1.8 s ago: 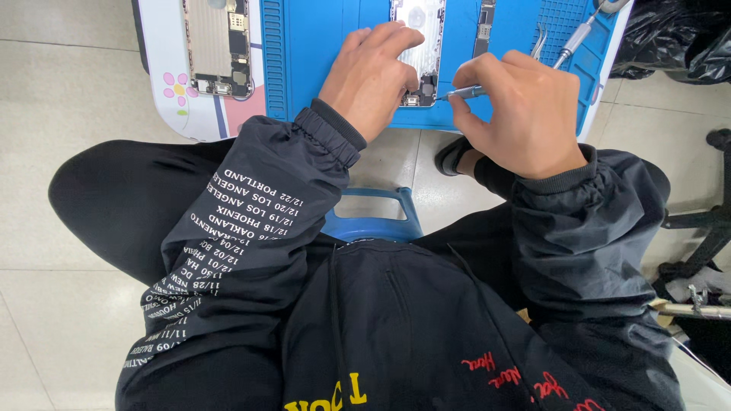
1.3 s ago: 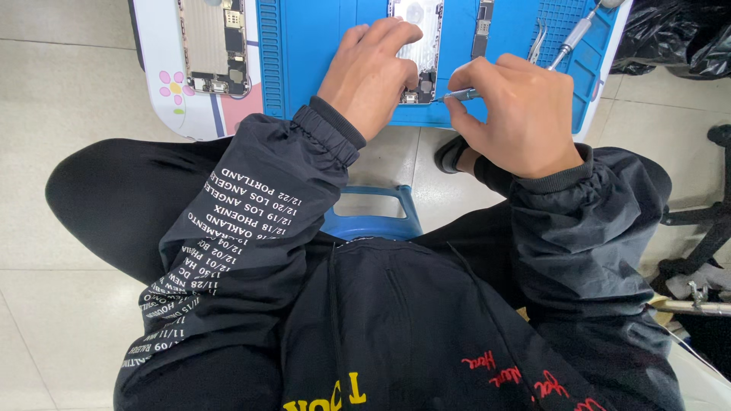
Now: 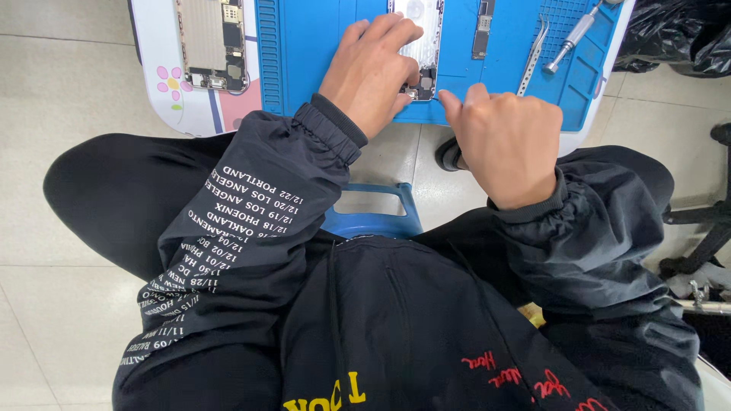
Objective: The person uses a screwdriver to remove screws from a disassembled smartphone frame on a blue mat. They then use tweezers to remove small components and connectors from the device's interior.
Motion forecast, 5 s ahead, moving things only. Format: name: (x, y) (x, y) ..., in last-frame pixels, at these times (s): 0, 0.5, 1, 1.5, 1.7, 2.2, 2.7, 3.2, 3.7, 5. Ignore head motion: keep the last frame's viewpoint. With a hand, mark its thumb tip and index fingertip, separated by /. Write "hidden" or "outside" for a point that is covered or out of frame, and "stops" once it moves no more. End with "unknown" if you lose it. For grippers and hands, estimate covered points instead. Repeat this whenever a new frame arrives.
right hand: (439, 99)/(485, 133) (445, 109)/(461, 103) (446, 92)/(452, 88) (449, 86)/(455, 85) (455, 92)/(450, 81) (447, 88)/(455, 87) (445, 92)/(452, 81) (447, 91)/(446, 77) (448, 83)/(455, 84) (448, 89)/(449, 85)

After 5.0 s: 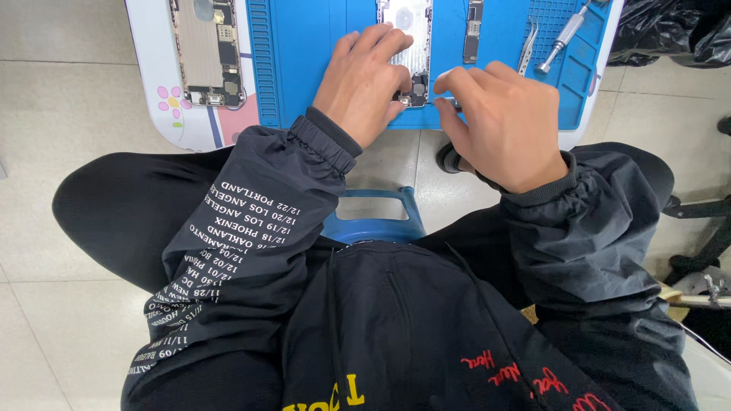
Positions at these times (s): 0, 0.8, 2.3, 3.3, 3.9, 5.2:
blue precision screwdriver: (457, 104) (458, 98) (477, 87) (473, 91) (473, 88) (443, 80)
left hand: (399, 98)/(401, 92) (399, 98)/(400, 90) (421, 106)/(414, 75) (416, 106)/(414, 75) (418, 105)/(416, 76) (408, 108)/(401, 91)
right hand: (440, 94)/(441, 90) (447, 98)/(445, 87) (467, 85)/(462, 74) (450, 85)/(454, 77) (451, 82)/(456, 75) (425, 85)/(426, 69)

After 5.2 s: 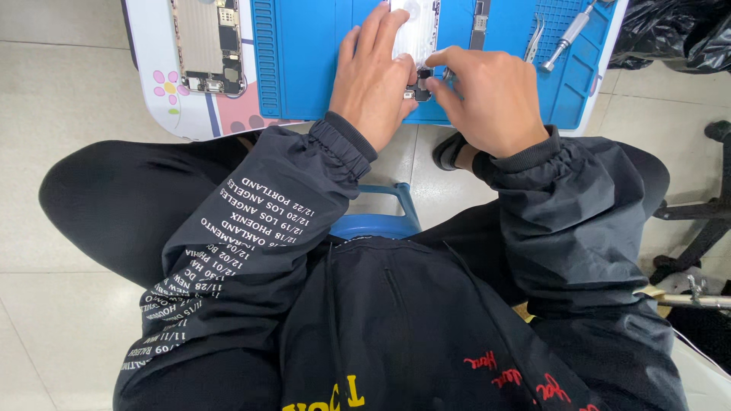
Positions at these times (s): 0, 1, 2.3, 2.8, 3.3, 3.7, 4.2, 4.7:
blue precision screwdriver: (449, 74) hidden (489, 55) (570, 58) (612, 33) (594, 32) (636, 56) (636, 56)
left hand: (412, 102)/(405, 85) (411, 102)/(403, 85) (404, 97)/(426, 61) (414, 104)/(416, 71) (410, 104)/(415, 66) (417, 83)/(419, 60) outside/(334, 60) outside
right hand: (431, 79)/(432, 62) (422, 87)/(428, 67) (468, 45)/(459, 45) (570, 43)/(562, 45) (611, 47)/(615, 50) (589, 44)/(597, 41) outside outside

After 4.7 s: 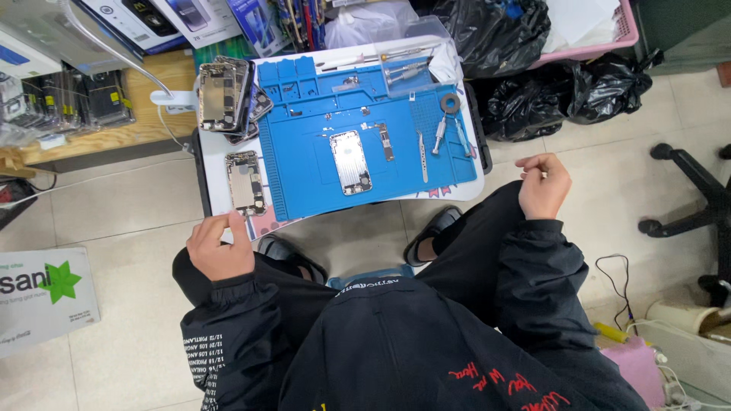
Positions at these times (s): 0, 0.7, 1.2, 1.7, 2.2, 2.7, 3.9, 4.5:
silver smartphone frame: (351, 162) (351, 162) (351, 162) (351, 162) (351, 162) (351, 162) (375, 217) (368, 215)
curved metal tweezers: (423, 158) (423, 158) (423, 158) (423, 158) (440, 210) (443, 220) (459, 225) (456, 224)
left hand: (233, 213)/(245, 226) (248, 214)/(247, 218) (291, 229)/(288, 234) (364, 254)/(363, 254) (361, 245)/(361, 236) (368, 241)/(363, 234) (383, 202)/(383, 206) (358, 222)/(371, 203)
right hand: (537, 170)/(526, 168) (515, 188)/(506, 186) (509, 191)/(506, 186) (445, 223)/(452, 219) (446, 222)/(453, 232) (452, 234)/(460, 236) (452, 221)/(451, 218) (449, 221)/(448, 219)

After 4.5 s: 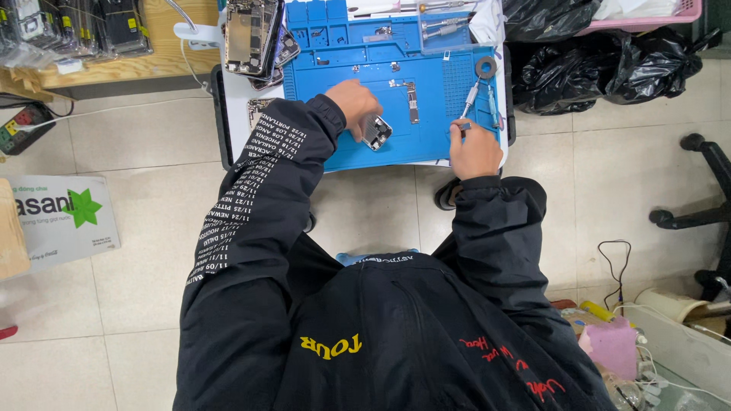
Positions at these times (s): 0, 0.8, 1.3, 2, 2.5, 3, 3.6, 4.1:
silver smartphone frame: (371, 126) (369, 84) (370, 83) (366, 84) (368, 86) (370, 92) (369, 96) (368, 100)
curved metal tweezers: (463, 132) (418, 34) (403, 43) (388, 49) (392, 54) (390, 55) (389, 58) (383, 66)
left hand: (362, 137)/(375, 116) (384, 74)/(361, 83) (369, 65)/(374, 82) (365, 70)/(371, 85) (370, 72)/(376, 86) (374, 78)/(368, 93) (375, 83)/(370, 92) (376, 87)/(368, 97)
right hand: (455, 128)/(454, 128) (406, 36)/(400, 38) (391, 50)/(391, 47) (379, 59)/(374, 59) (384, 62)/(377, 65) (381, 66)/(379, 68) (381, 68)/(381, 71) (373, 74)/(378, 76)

